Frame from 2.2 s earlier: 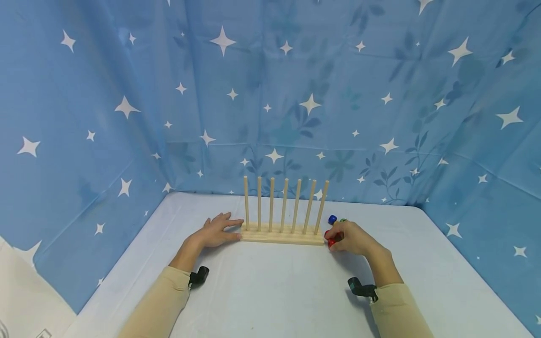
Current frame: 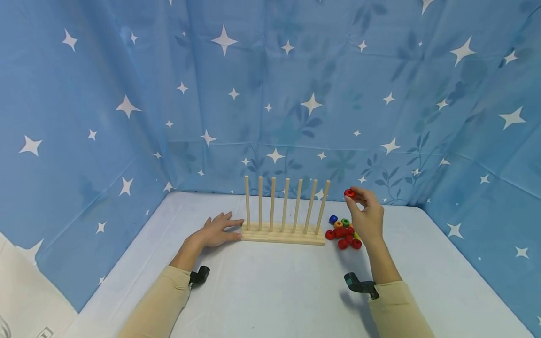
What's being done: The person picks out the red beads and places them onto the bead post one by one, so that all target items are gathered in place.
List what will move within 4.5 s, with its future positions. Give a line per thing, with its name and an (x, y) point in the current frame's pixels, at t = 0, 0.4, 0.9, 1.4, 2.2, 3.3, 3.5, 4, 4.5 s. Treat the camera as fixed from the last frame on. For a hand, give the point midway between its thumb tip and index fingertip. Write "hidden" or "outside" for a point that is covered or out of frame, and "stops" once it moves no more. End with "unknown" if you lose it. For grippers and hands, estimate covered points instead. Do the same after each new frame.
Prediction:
red bead: (349, 193) (352, 187) (350, 179) (338, 176) (308, 178) (281, 182) (277, 182) (268, 178) (260, 176)
right hand: (353, 193) (356, 186) (354, 179) (342, 176) (311, 178) (284, 182) (280, 182) (269, 180) (261, 177)

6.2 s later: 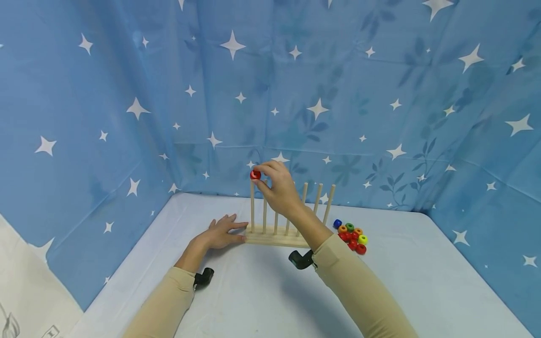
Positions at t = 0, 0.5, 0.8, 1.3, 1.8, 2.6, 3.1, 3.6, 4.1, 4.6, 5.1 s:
red bead: (255, 175) (254, 176) (254, 176) (253, 178) (252, 179) (253, 229) stops
right hand: (256, 175) (254, 176) (254, 177) (253, 178) (252, 179) (254, 179) (259, 178) (268, 182) (281, 192) (287, 195) (300, 193)

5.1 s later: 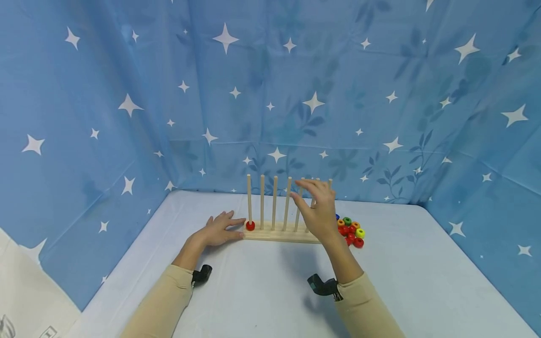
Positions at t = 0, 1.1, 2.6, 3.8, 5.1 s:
right hand: (296, 188) (326, 181) (342, 188) (340, 206) (335, 229)

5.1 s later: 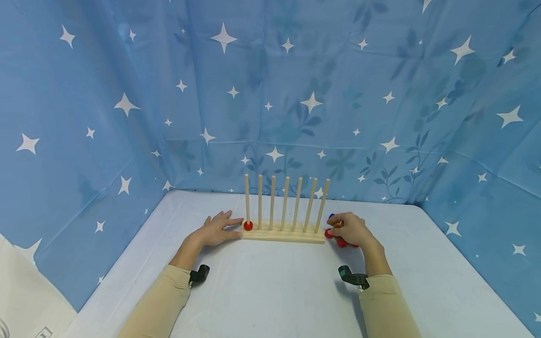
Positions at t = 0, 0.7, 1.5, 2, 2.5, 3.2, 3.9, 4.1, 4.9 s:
red bead: (329, 234) (328, 233) (329, 231) (332, 221) (333, 207) (335, 195) (334, 187) (334, 185) (314, 185)
right hand: (333, 229) (332, 233) (331, 232) (334, 220) (336, 207) (338, 196) (336, 187) (336, 186) (316, 185)

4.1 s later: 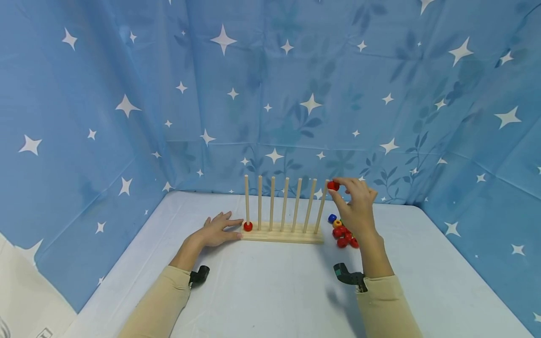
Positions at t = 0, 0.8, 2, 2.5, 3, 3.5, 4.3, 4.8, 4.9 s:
red bead: (333, 186) (313, 186) (282, 182) (272, 178) (263, 175) (255, 177) (247, 175) stops
right hand: (335, 186) (315, 186) (283, 182) (274, 179) (265, 175) (256, 176) (249, 175) stops

